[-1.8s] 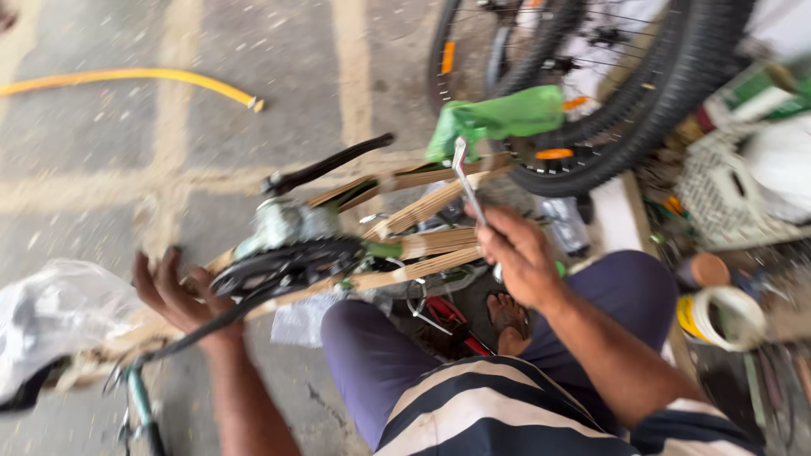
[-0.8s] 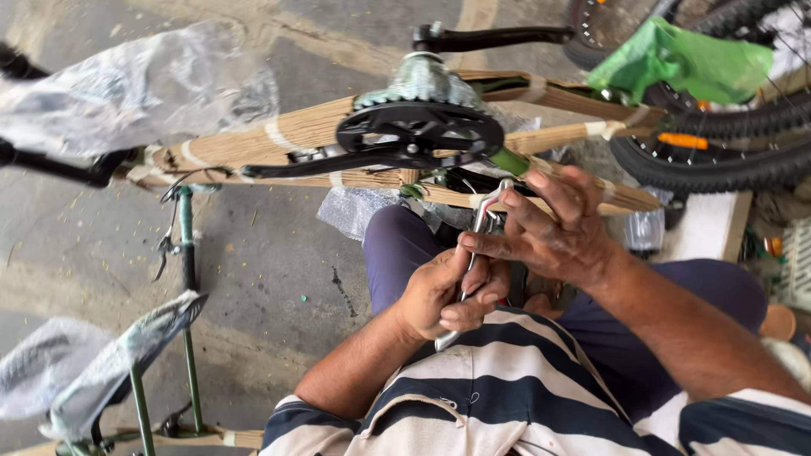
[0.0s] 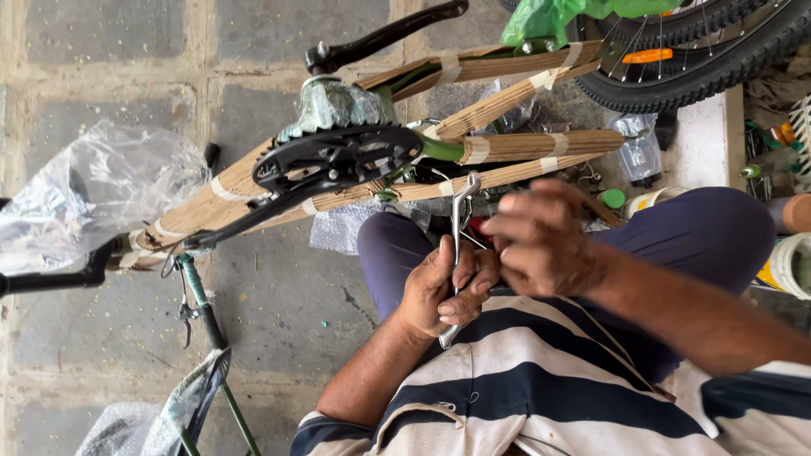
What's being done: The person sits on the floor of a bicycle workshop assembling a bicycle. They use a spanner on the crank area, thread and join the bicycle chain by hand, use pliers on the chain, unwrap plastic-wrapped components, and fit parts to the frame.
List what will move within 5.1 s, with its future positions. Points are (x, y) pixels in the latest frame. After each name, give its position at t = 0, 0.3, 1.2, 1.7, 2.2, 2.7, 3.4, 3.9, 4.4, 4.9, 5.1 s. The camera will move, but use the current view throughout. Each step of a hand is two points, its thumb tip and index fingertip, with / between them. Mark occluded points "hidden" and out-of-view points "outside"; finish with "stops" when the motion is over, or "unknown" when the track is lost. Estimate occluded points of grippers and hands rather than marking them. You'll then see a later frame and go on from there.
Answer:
silver ring spanner: (456, 257) (461, 248) (460, 278) (447, 289) (451, 276) (454, 265) (460, 254) (516, 215) (480, 206) (474, 202) (470, 201)
small red and dark ring-shaped part: hidden hidden hidden hidden hidden hidden hidden (590, 211) (541, 202) (533, 198) (527, 198)
left hand: (437, 236)/(454, 281) (446, 231)/(461, 270) (476, 295)/(465, 300) (468, 303)/(458, 295) (473, 293)/(456, 284) (472, 283)/(455, 280) (484, 270)/(471, 268) (561, 246)/(563, 207) (531, 224)/(536, 181) (527, 224)/(528, 180) (524, 221)/(527, 179)
right hand: (497, 252)/(509, 239) (530, 245)/(520, 197) (676, 229)/(693, 222) (549, 226)/(558, 219) (549, 217)/(555, 206) (544, 218)/(551, 205) (563, 222)/(574, 204) (599, 230)/(628, 176) (540, 265)/(598, 167) (543, 289)/(560, 168) (537, 291)/(540, 174)

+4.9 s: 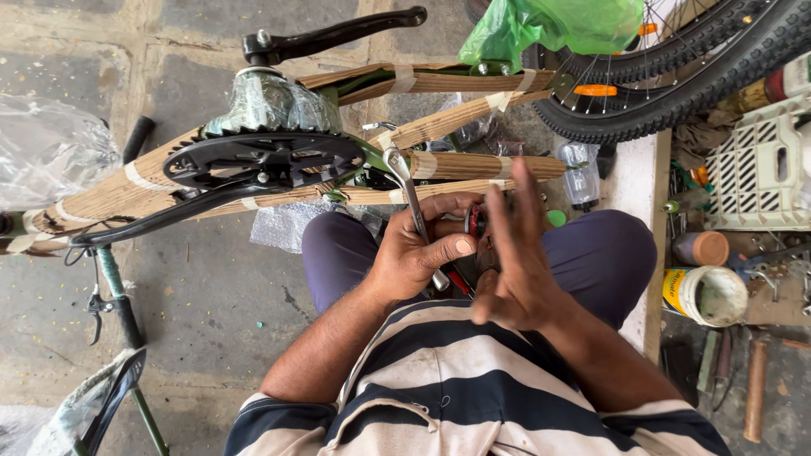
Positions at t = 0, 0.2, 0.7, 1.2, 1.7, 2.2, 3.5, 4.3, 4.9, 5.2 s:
silver ring spanner: (417, 218) (413, 217) (414, 215) (427, 234) (415, 260) (406, 268) outside (318, 33) outside outside
small red and dark ring-shaped part: (474, 220) (469, 220) (468, 219) (480, 252) (625, 335) (633, 361) hidden hidden hidden hidden
left hand: (466, 245)/(472, 199) (463, 243)/(471, 199) (462, 240)/(467, 199) (470, 269)/(466, 201) (438, 295)/(443, 255) (428, 292)/(430, 261) (103, 200)/outside (333, 178)/(324, 164) (207, 189)/(57, 150) (231, 199)/(109, 140)
right hand: (475, 315)/(500, 195) (469, 315)/(481, 199) (566, 282)/(481, 198) (470, 270)/(507, 223) (619, 318)/(661, 326) (624, 348)/(672, 355) outside outside (312, 1)/outside outside

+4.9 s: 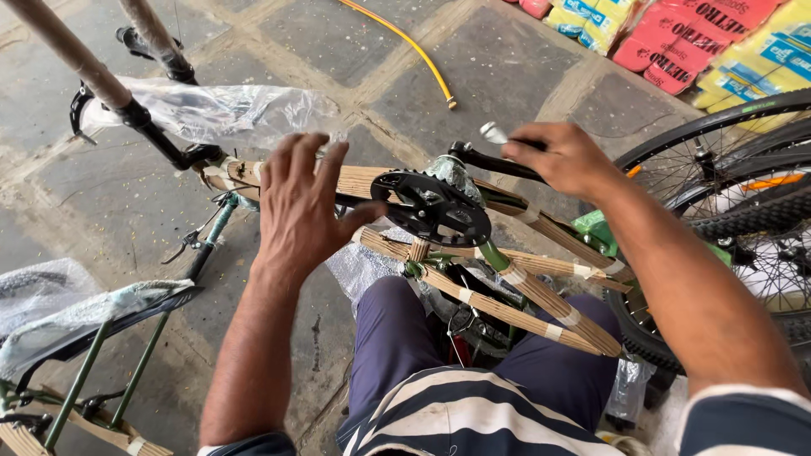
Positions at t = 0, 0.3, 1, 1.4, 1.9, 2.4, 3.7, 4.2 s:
silver ring spanner: (539, 147) (532, 115) (541, 163) (514, 103) (546, 155) (514, 103) hidden hidden
black crankset with chainring: (431, 208) (430, 208) (433, 213) (435, 210) (435, 212) (433, 208) (421, 223) (421, 223)
left hand: (387, 212)/(341, 147) (388, 227)/(349, 156) (389, 232)/(355, 149) (391, 231)/(358, 148) (393, 236)/(361, 153) (389, 229)/(359, 144) (330, 237)/(288, 191) (514, 354)/(521, 325)
right hand: (509, 151)/(508, 146) (484, 136)/(491, 136) (477, 148)/(491, 152) (482, 145)/(488, 142) (484, 158)/(508, 158) (481, 134)/(488, 131) (641, 271)/(649, 274) (532, 452)/outside

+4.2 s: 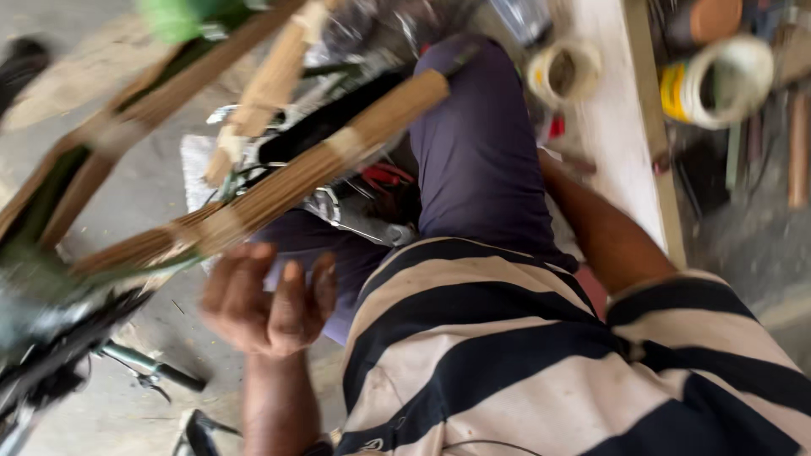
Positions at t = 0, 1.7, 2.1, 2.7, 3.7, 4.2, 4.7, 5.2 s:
bicycle chain: hidden hidden hidden hidden hidden hidden (485, 44) (407, 192)
clear plastic chain packet with red print: hidden hidden hidden hidden (397, 18) (440, 32) (485, 46) (403, 206)
dirty brown rag: hidden (395, 203) (379, 199) (390, 178) (423, 198) (420, 197) (418, 211) (416, 224)
left hand: (331, 252)/(284, 253) (411, 210)/(406, 197) (379, 190)/(364, 179) (381, 184)/(391, 167) (411, 188)/(400, 194) (417, 164)/(403, 166) (451, 132)/(456, 128) (410, 215)/(378, 176)
right hand: (486, 146)/(490, 153) (601, 145)/(603, 140) unknown

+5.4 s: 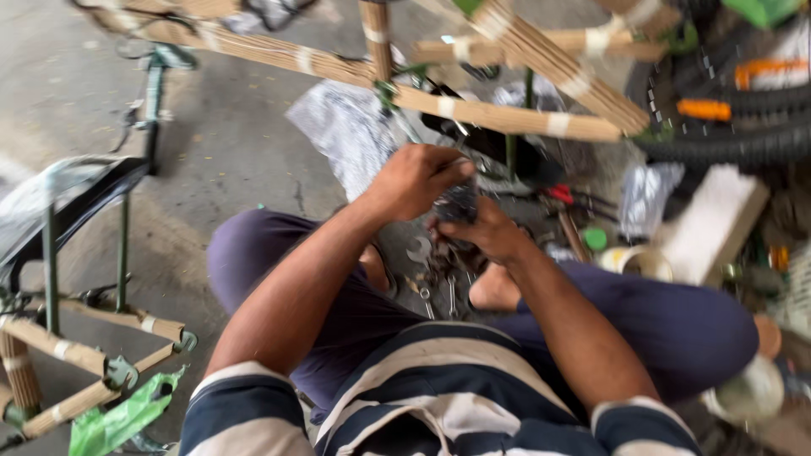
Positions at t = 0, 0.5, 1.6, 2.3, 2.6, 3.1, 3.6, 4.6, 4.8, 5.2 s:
bicycle chain: (456, 203) (445, 215) (451, 173) (404, 208) (405, 213) (401, 207) stops
clear plastic chain packet with red print: (457, 196) (446, 194) (440, 164) outside outside outside outside outside outside hidden
left hand: (469, 170)/(464, 165) (446, 184)/(439, 181) (431, 145)/(438, 148) outside outside outside outside outside outside outside
right hand: (445, 227)/(441, 215) (431, 232)/(439, 223) (445, 194)/(451, 143) (412, 240)/(392, 220) (417, 242)/(403, 221) (422, 247)/(417, 231) (403, 261)/(399, 240) (423, 230)/(425, 219) (422, 230)/(420, 212) (415, 251)/(414, 230)

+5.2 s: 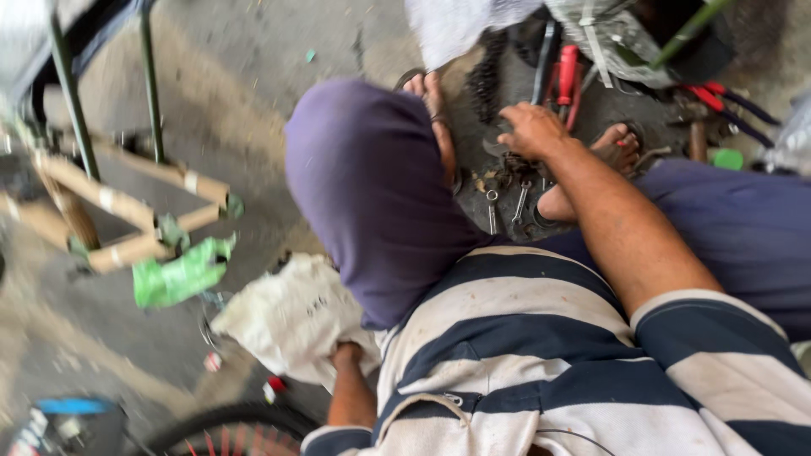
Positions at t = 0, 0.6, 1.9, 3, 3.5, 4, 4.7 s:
bicycle chain: (485, 76) (485, 76) (523, 25) outside outside outside outside
left hand: (342, 322)/(348, 326) (303, 346)/(317, 328) (217, 88)/(217, 86) outside outside outside outside
right hand: (498, 139)/(502, 112) (487, 151)/(476, 109) outside unknown

